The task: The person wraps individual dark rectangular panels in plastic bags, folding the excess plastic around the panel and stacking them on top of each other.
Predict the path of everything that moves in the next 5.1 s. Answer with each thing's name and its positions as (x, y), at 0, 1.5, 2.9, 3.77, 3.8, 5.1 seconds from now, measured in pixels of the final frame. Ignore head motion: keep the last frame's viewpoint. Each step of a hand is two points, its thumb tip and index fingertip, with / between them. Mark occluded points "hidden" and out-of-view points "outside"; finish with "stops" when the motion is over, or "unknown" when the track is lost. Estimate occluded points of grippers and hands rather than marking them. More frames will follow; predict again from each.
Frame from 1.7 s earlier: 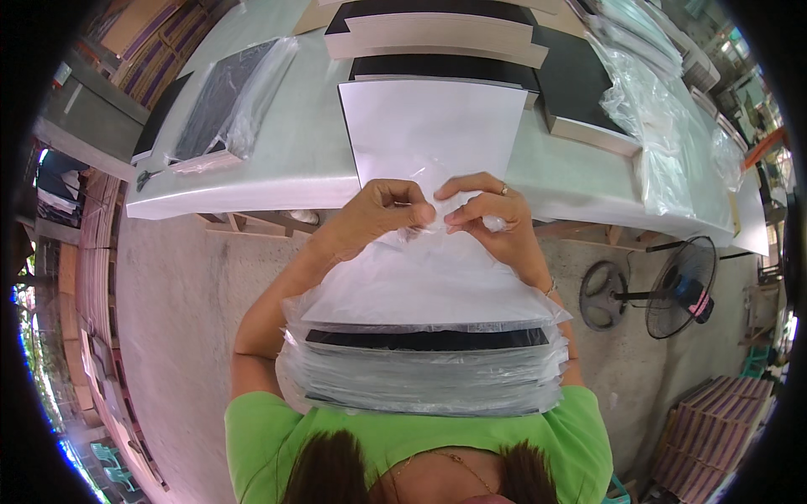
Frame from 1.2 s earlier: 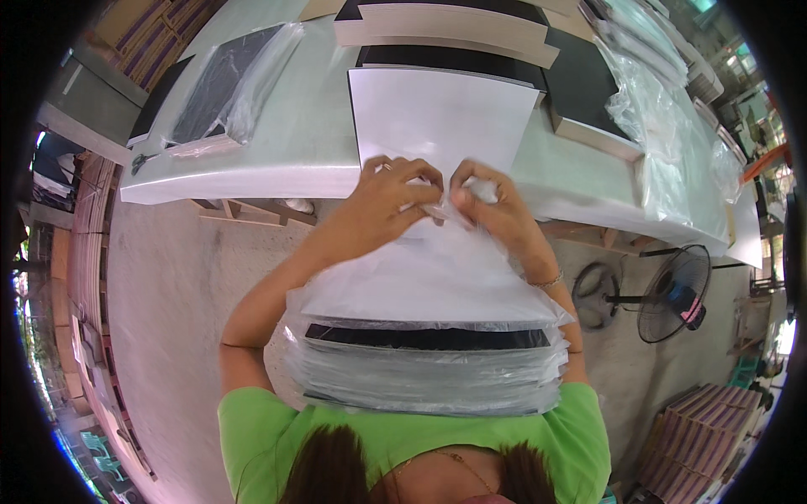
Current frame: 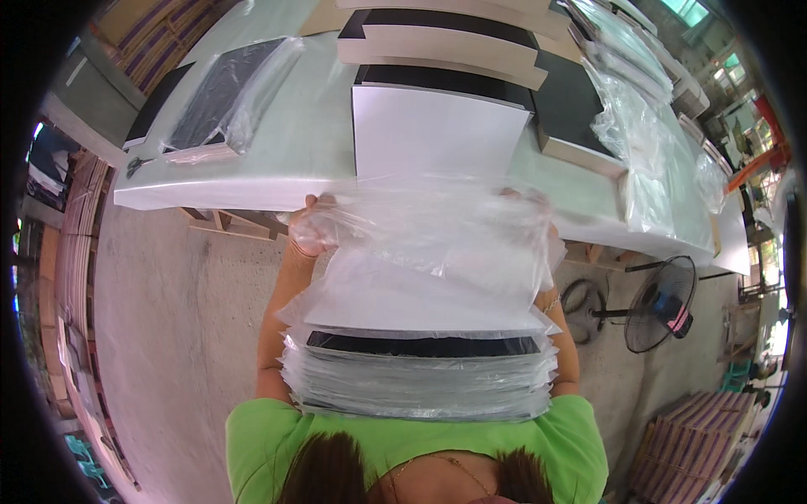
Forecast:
black and white rectangular panel: (435, 151) (434, 176) (423, 309) stops
clear plastic bag: (426, 227) (434, 126) (423, 309) stops
bunch of clear plastic bags: (504, 262) (488, 214) (564, 231) (524, 224) (524, 225) (491, 226)
left hand: (310, 197)/(346, 189) (337, 135)/(355, 102) (446, 198)/(447, 201) (491, 226)/(507, 195) (488, 224)/(504, 193) (457, 201)/(460, 209)
right hand: (545, 210)/(515, 200) (546, 152)/(539, 117) (655, 174)/(604, 140) (609, 187)/(561, 133) (609, 188)/(560, 134) (503, 196)/(508, 164)

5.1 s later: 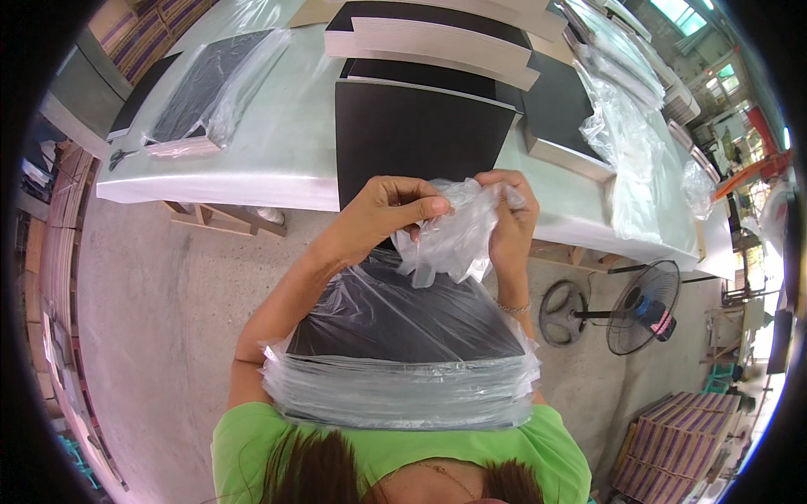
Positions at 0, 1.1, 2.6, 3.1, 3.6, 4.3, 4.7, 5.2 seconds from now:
black and white rectangular panel: (419, 154) (419, 154) (419, 154) (419, 154) (419, 154) (409, 176) (399, 201) (409, 235)
clear plastic bag: (441, 233) (392, 305) (407, 281) (385, 248) (406, 222) (411, 131) (392, 169) (408, 233)
bunch of clear plastic bags: (473, 227) (463, 245) (473, 278) (520, 279) (500, 278) (459, 213) (477, 235) (473, 279)
left hand: (439, 201)/(442, 210) (427, 209)/(427, 224) (429, 217)/(426, 211) (314, 170)/(351, 171) (304, 231)/(339, 216) (318, 132)/(349, 80) (296, 172)/(319, 120) (304, 223)/(320, 215)
right hand: (487, 196)/(493, 164) (429, 244)/(442, 192) (461, 238)/(456, 230) (558, 254)/(514, 226) (564, 236)/(511, 196) (526, 159)/(523, 112) (543, 181)/(541, 141) (491, 254)/(488, 240)

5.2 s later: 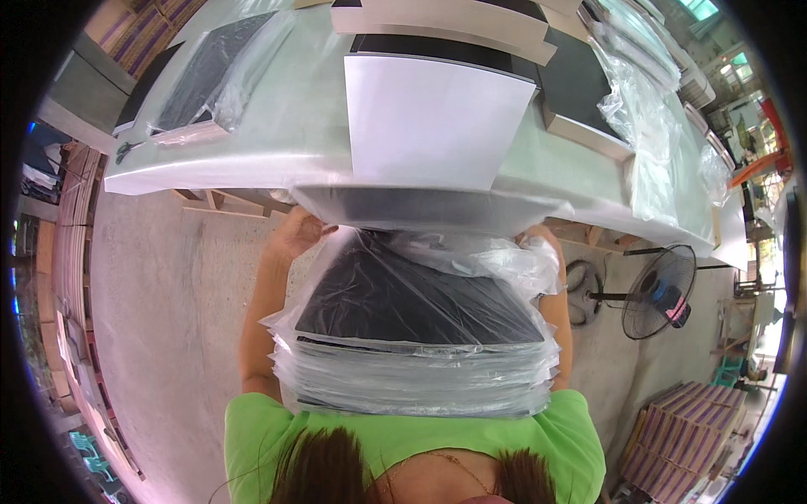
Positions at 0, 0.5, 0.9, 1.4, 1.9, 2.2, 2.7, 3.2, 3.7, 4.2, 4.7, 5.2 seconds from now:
black and white rectangular panel: (429, 212) (441, 267) stops
clear plastic bag: (429, 209) (441, 267) stops
clear plastic bag: hidden hidden hidden (517, 207) (468, 197) (486, 223) (483, 224) (498, 225) (483, 236) (487, 234) (484, 245) (483, 241)
bunch of clear plastic bags: (492, 258) (551, 253) (567, 221) (538, 210) (565, 235) (567, 234) (539, 242) (544, 239) (535, 241) (532, 248) (529, 249) (527, 241)
left hand: (318, 201)/(334, 193) (344, 218)/(347, 212) (529, 154)/(528, 148) (522, 178)/(509, 185) (438, 113)/(446, 134) (479, 164)/(472, 178) (495, 194)/(483, 198) (449, 140)/(439, 165) (493, 195)/(486, 198) (490, 179)/(485, 195) (497, 208)/(491, 218) (492, 195)/(485, 214)
right hand: (511, 232)/(508, 218) (594, 206)/(584, 206) (693, 180)/(601, 108) (601, 174)/(554, 121) (614, 209)/(611, 206) (589, 184)/(592, 180) (515, 208)/(511, 187) (529, 197)/(534, 190) (506, 207)/(511, 192) (503, 208)/(510, 198) (499, 213)/(503, 207) (495, 213)/(503, 207)

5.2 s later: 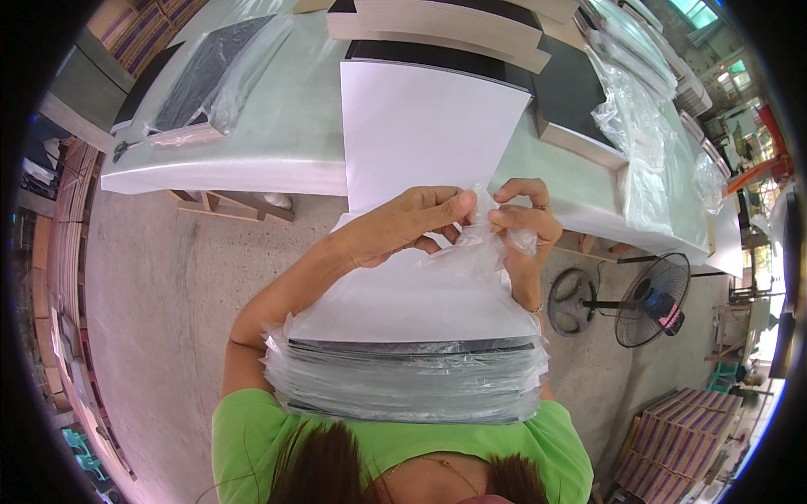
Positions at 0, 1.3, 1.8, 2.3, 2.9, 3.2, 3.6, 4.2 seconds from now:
clear plastic bag: (469, 249) (472, 252) (472, 235) (465, 229) (420, 235) (492, 219) (465, 198) (440, 100)
bunch of clear plastic bags: (514, 249) (507, 249) (520, 249) (511, 257) (506, 331) (619, 262) (574, 271) (507, 201)
left hand: (478, 203)/(471, 222) (469, 220)/(461, 219) (437, 183)/(428, 191) (438, 174)/(444, 180) (288, 125)/(344, 131) (334, 189)/(375, 207) (278, 137)/(321, 119) (326, 104)/(347, 61)
right hand: (483, 221)/(490, 215) (479, 220)/(477, 201) (503, 216)/(511, 206) (483, 223)/(474, 214) (534, 247)/(485, 230) (662, 227)/(618, 174) (616, 239)/(583, 195) (541, 131)/(549, 107)

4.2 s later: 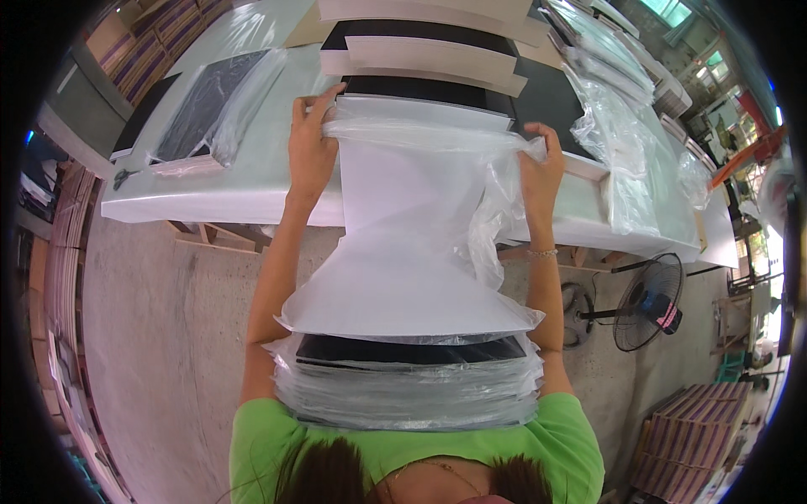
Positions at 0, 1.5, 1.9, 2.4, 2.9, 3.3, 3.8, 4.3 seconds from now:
black and white rectangular panel: (416, 176) (411, 295) stops
clear plastic bag: (426, 132) (411, 295) stops
clear plastic bag: hidden hidden hidden (473, 215) (456, 193) (450, 245) (454, 257) (463, 257)
bunch of clear plastic bags: (494, 220) (527, 241) (491, 231) (492, 239) (579, 264) (589, 301) (510, 246) (506, 253)
left hand: (323, 138)/(341, 97) (358, 220)/(360, 221) (500, 204)/(490, 201) (468, 198)/(462, 198) (392, 139)/(409, 151) (433, 165)/(435, 183) (461, 207)/(455, 206) (469, 211)/(462, 217)
right hand: (522, 152)/(527, 129) (585, 185)/(552, 169) (584, 202)/(519, 113) (481, 199)/(490, 178) (595, 266)/(601, 255) (655, 246)/(639, 244) (482, 213)/(476, 184) (482, 222)/(478, 209)

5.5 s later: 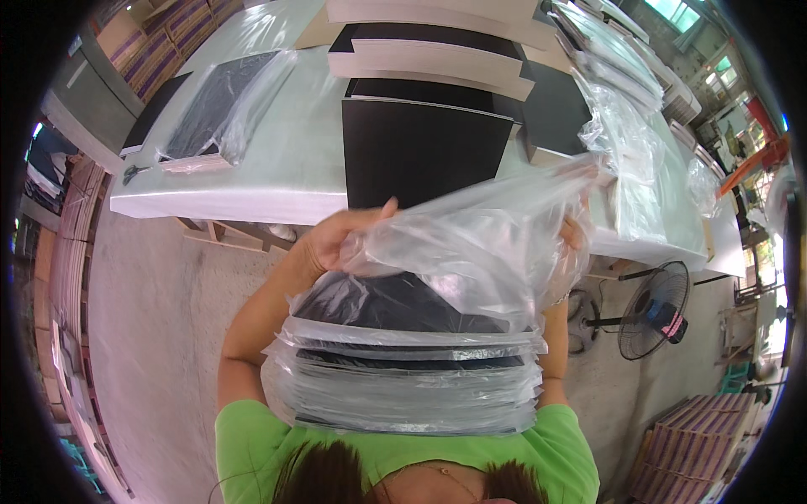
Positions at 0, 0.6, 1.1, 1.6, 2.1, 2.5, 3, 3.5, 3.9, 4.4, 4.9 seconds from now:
black and white rectangular panel: (422, 166) (422, 166) (422, 166) (422, 166) (413, 199) (417, 227) (415, 288) (421, 273) stops
clear plastic bag: (467, 233) (473, 225) (408, 194) (430, 140) (430, 160) (420, 200) (415, 288) (421, 273) stops
bunch of clear plastic bags: (549, 271) (529, 277) (489, 279) (487, 235) (484, 236) (507, 266) (500, 262) (512, 222) (493, 213) (497, 227) (486, 245)
left hand: (376, 211)/(409, 212) (344, 236)/(388, 232) (277, 153)/(322, 135) (332, 139)/(340, 107) (322, 169)/(344, 122) (302, 181)/(329, 155) (348, 253)/(356, 252) (473, 188)/(478, 164) (477, 199)/(478, 194) (484, 211)/(480, 214) (483, 222)/(475, 216)
right hand: (588, 237)/(543, 199) (592, 233)/(543, 196) (518, 226)/(486, 226) (522, 167)/(530, 158) (543, 176)/(534, 135) (539, 197)/(522, 174) (489, 259)/(486, 260) (608, 186)/(524, 126) (590, 186)/(519, 120) (557, 189)/(507, 132) (497, 218)/(484, 194)

